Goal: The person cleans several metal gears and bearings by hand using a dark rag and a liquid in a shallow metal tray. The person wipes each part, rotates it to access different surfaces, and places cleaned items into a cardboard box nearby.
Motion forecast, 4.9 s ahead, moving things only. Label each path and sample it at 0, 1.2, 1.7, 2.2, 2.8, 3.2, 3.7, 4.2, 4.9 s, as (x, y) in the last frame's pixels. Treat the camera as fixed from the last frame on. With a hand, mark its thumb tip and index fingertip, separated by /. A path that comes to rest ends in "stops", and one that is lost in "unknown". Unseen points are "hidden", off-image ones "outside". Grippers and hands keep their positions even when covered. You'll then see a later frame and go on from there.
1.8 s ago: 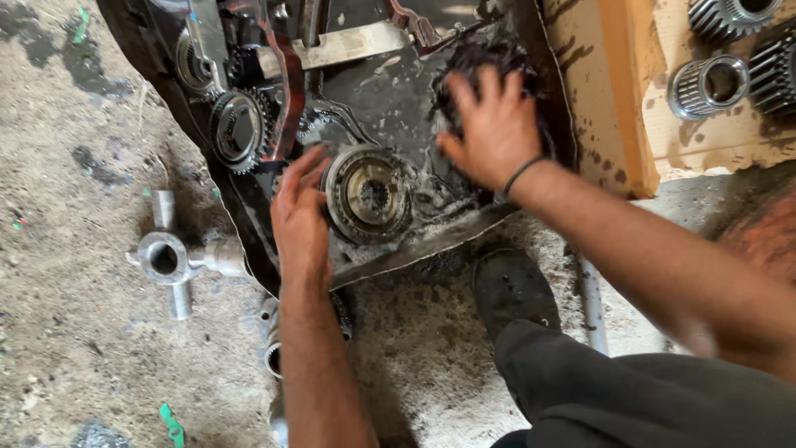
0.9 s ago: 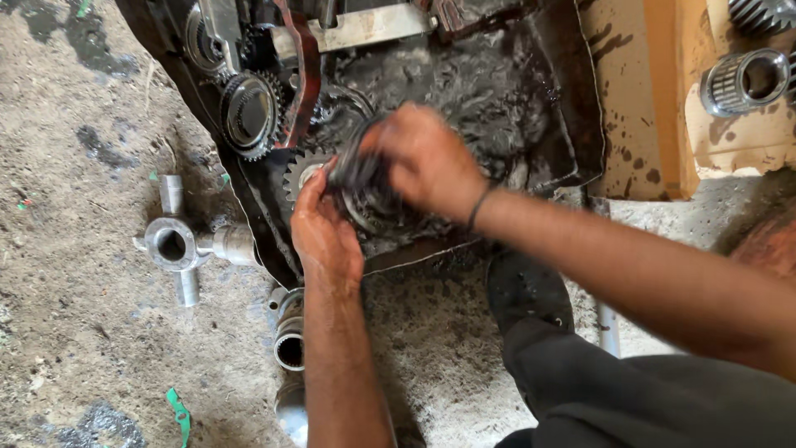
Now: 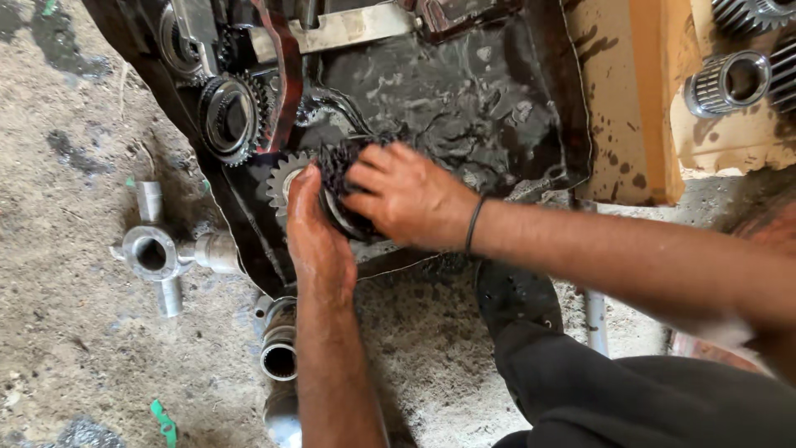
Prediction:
round steel synchronizer hub: (358, 199) (368, 193) (368, 175) (392, 173) (393, 179) (373, 189) (370, 200) (372, 185) (351, 138)
dark wet rag: (354, 177) (399, 161) (450, 100) (451, 124) (413, 117) (382, 157) (384, 176) (394, 140) (418, 198)
left hand: (307, 174)/(317, 159) (336, 170)/(333, 148) (367, 179)/(348, 157) (401, 191)/(385, 151) (399, 202)/(381, 158) (390, 205)/(379, 177) (382, 201)/(370, 192) (396, 202)/(387, 182) (360, 143)/(343, 126)
right hand: (371, 192)/(344, 180) (398, 127)/(394, 128) (460, 138)/(435, 101) (461, 144)/(442, 96) (393, 133)/(406, 116) (376, 169)/(384, 138) (374, 183)/(383, 146) (382, 146)/(389, 123) (424, 163)/(406, 200)

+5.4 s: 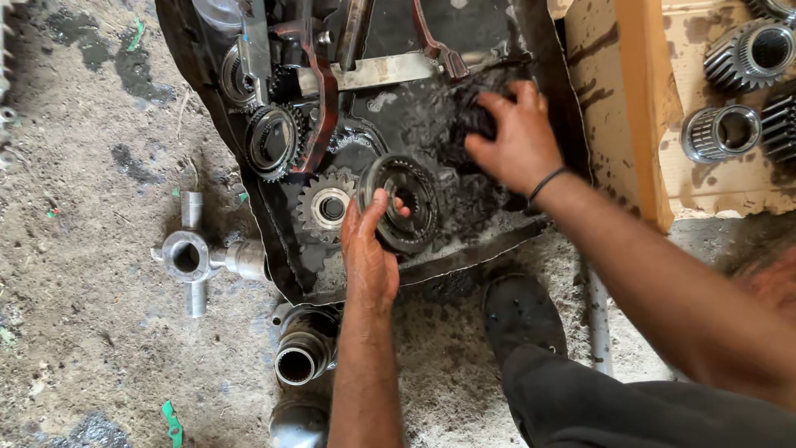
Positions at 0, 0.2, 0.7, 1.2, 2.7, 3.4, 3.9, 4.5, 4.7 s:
round steel synchronizer hub: (398, 204) (396, 209) (388, 211) (385, 204) (388, 188) (389, 191) (391, 177) (386, 186) (390, 185)
dark wet rag: (473, 118) (471, 142) (501, 118) (432, 176) (423, 192) (480, 114) (377, 196) (396, 169) (408, 165)
left hand: (378, 193)/(381, 181) (379, 205)/(378, 188) (360, 205)/(360, 193) (360, 206)/(355, 197) (345, 186)/(354, 166) (343, 184)/(350, 172) (348, 182)/(350, 169) (349, 177)/(354, 165) (348, 176)/(352, 163)
right hand: (463, 148)/(483, 102) (471, 173)/(462, 123) (484, 153)/(498, 94) (462, 145)/(437, 150) (462, 189)/(430, 166) (490, 175)/(476, 129) (390, 220)/(376, 214) (416, 204)/(383, 168) (419, 205)/(386, 156)

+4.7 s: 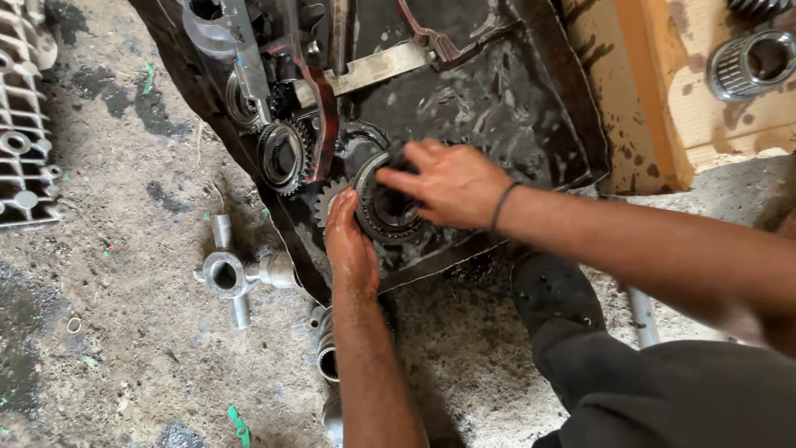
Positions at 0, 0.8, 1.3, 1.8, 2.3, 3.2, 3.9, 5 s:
round steel synchronizer hub: (392, 199) (389, 194) (398, 193) (413, 187) (401, 186) (385, 184) (368, 164) (344, 176)
dark wet rag: (404, 180) (395, 214) (462, 141) (471, 171) (373, 205) (392, 187) (440, 161) (373, 248)
left hand: (349, 197)/(352, 183) (347, 194)/(352, 182) (391, 204)/(376, 182) (423, 208)/(402, 180) (399, 200)/(401, 177) (408, 199)/(380, 168) (368, 176)/(343, 146) (283, 184)/(337, 140)
right hand: (420, 217)/(381, 175) (385, 220)/(383, 205) (467, 168)/(454, 122) (465, 172)/(459, 149) (369, 247)/(352, 187) (407, 196)/(388, 177) (440, 181)/(422, 156) (413, 264)/(353, 245)

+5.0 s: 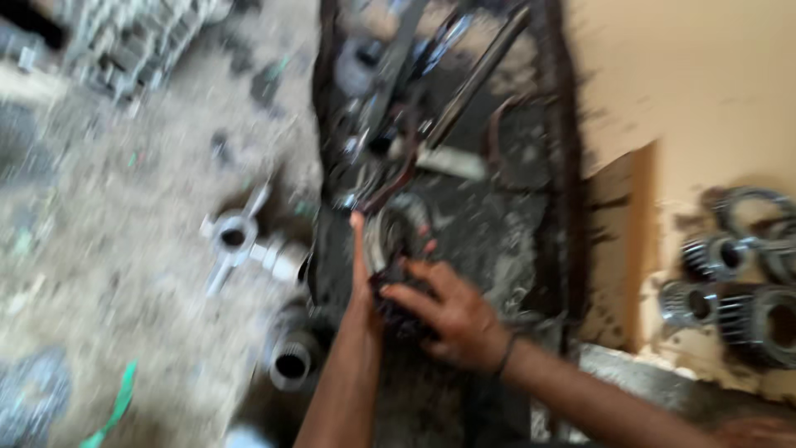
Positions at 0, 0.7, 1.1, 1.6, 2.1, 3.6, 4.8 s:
round steel synchronizer hub: (396, 239) (399, 276) (405, 277) (397, 265) (403, 269) (454, 235) (682, 198)
dark wet rag: (404, 302) (380, 263) (403, 239) (441, 298) (445, 246) (496, 252) (496, 252)
left hand: (350, 218)/(405, 212) (368, 232)/(413, 232) (372, 233)/(414, 235) (358, 229)/(405, 230) (376, 232)/(421, 227) (425, 243)/(424, 229) (446, 229)/(455, 206)
right hand: (423, 332)/(396, 291) (387, 266)/(377, 261) (402, 247)/(399, 243) (426, 283)/(429, 280) (474, 207)/(464, 200) (494, 234)/(487, 230) (754, 211)/(755, 186)

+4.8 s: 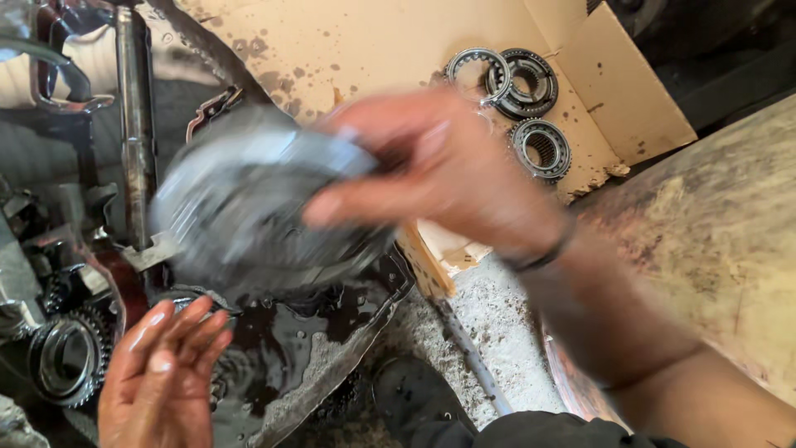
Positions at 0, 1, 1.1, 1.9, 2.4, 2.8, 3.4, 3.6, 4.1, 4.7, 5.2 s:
round steel synchronizer hub: (274, 209) (419, 158) (417, 160) (375, 189) stops
dark wet rag: (289, 274) (289, 274) (289, 274) (289, 274) (274, 320) (285, 280) (295, 273) (296, 272) (293, 269) (304, 255) (276, 298)
small steel spur gear: (169, 383) (169, 383) (169, 383) (169, 383) (169, 383) (178, 373) (169, 373) (159, 378) (187, 388) (202, 372) (198, 370)
left hand: (163, 357)/(164, 312) (121, 377)/(142, 366) (121, 377)/(141, 366) (59, 406)/(89, 401) (105, 410)/(109, 410) (189, 386)/(151, 402) (189, 397)/(138, 399) (184, 392)/(131, 405) (137, 414)/(153, 412) (119, 416)/(145, 418) (164, 393)/(163, 386)
right hand: (311, 203)/(296, 168) (437, 151)/(437, 154) (435, 150)/(432, 156) (201, 369)/(184, 337) (260, 345)/(259, 314) (270, 326)/(246, 294) (284, 318)/(262, 265) (282, 318)/(262, 265) (287, 308)/(264, 265) (282, 286)/(284, 244) (252, 286)/(249, 288)

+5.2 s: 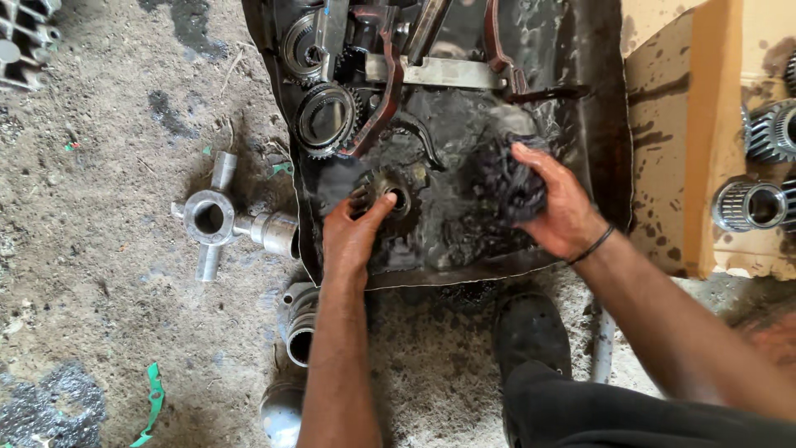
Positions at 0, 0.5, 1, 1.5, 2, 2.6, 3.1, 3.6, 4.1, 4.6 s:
dark wet rag: (512, 180) (404, 195) (535, 169) stops
small steel spur gear: (386, 198) (381, 181) (398, 200) (406, 208) (423, 216) (429, 218) stops
small needle roller bearing: hidden hidden hidden hidden hidden (438, 211) (443, 214) (463, 205) (461, 239) (476, 230)
left hand: (392, 198)/(381, 192) (396, 206)/(376, 199) (392, 198)/(384, 196) (420, 202)/(392, 204) (443, 218)/(400, 204) (422, 206)/(409, 200) (395, 193)/(409, 201) (407, 204)/(411, 199) (406, 208)/(408, 199) (379, 222)/(371, 215)
right hand: (526, 155)/(511, 156) (406, 216)/(415, 173) (440, 200)/(447, 179) (424, 225)/(418, 216) (440, 224)/(433, 226) (450, 220)/(443, 208) (453, 224)/(442, 203) (469, 221)/(466, 196) (455, 223)/(439, 221) (468, 242)/(458, 217)

